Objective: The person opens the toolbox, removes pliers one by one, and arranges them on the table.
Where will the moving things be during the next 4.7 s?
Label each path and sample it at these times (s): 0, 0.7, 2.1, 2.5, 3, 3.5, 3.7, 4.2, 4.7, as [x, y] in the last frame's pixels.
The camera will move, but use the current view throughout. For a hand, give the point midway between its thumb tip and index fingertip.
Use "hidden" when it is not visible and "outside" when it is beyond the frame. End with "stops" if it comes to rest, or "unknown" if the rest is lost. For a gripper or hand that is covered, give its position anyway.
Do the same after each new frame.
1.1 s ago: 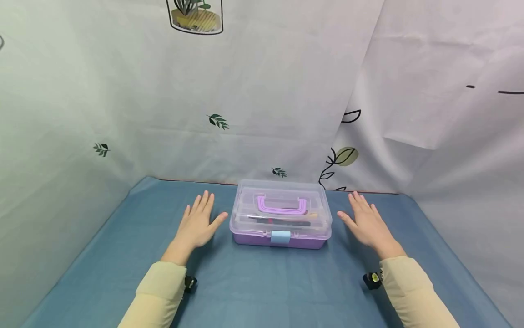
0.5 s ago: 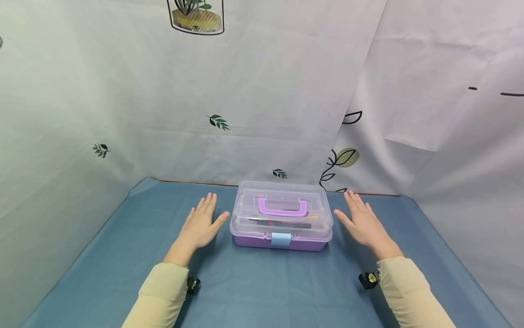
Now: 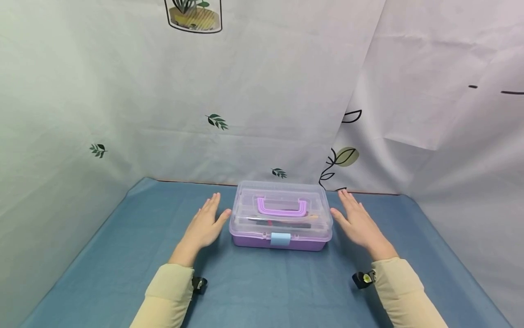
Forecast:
left hand: [219, 202] [223, 203] [233, 207] stops

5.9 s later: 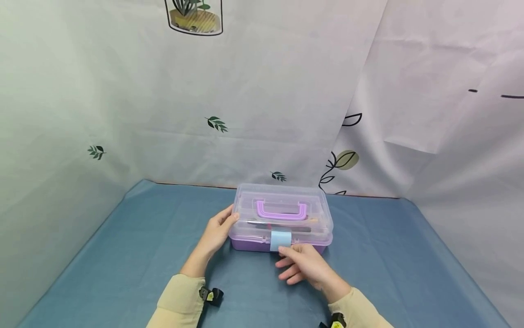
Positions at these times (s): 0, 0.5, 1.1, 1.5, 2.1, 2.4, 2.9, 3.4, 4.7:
left hand: [232, 210] [232, 210] [233, 210] [232, 210] [233, 210] [232, 210] [230, 212] [234, 218] [236, 221]
right hand: [275, 255] [282, 250] [282, 255] [282, 268] [278, 269] [278, 267] [302, 241] [321, 220] [317, 228]

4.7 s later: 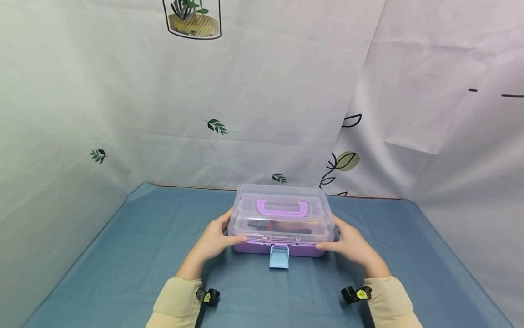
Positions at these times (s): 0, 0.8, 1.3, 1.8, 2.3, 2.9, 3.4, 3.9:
left hand: [237, 222] [232, 213] [231, 207] [232, 202] [233, 195] [234, 191] [235, 186] [234, 182]
right hand: [318, 229] [325, 217] [328, 211] [329, 206] [330, 202] [329, 196] [329, 191] [327, 187]

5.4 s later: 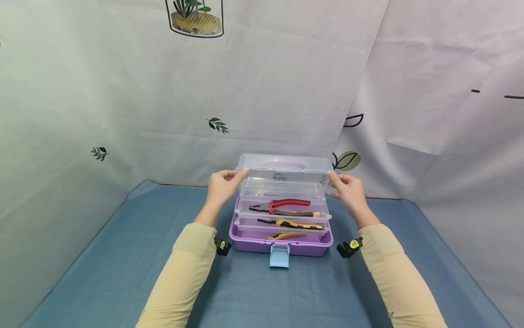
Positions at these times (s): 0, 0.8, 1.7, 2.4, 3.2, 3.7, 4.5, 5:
left hand: [237, 173] [236, 170] [234, 172] [232, 177] [231, 182] [230, 185] [228, 189] [228, 190]

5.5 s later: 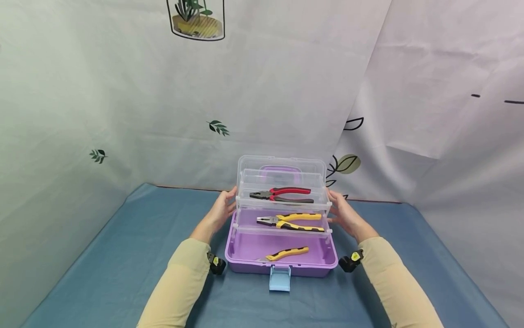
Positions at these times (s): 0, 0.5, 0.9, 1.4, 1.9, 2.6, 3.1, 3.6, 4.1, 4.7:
right hand: [324, 190] [322, 194] [321, 196] [320, 197] [320, 199] [320, 201] [321, 203] [322, 197] [320, 195] [312, 195]

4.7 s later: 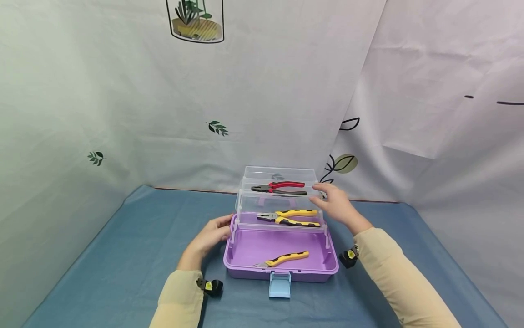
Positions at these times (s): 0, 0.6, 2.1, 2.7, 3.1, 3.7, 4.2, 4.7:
red and black pliers: [278, 188] [278, 188] [282, 188] [288, 188] [287, 187] [287, 188] [291, 188] [298, 188]
right hand: [310, 193] [295, 194] [290, 190] [296, 195] [297, 195] [294, 195] [300, 194] [307, 196]

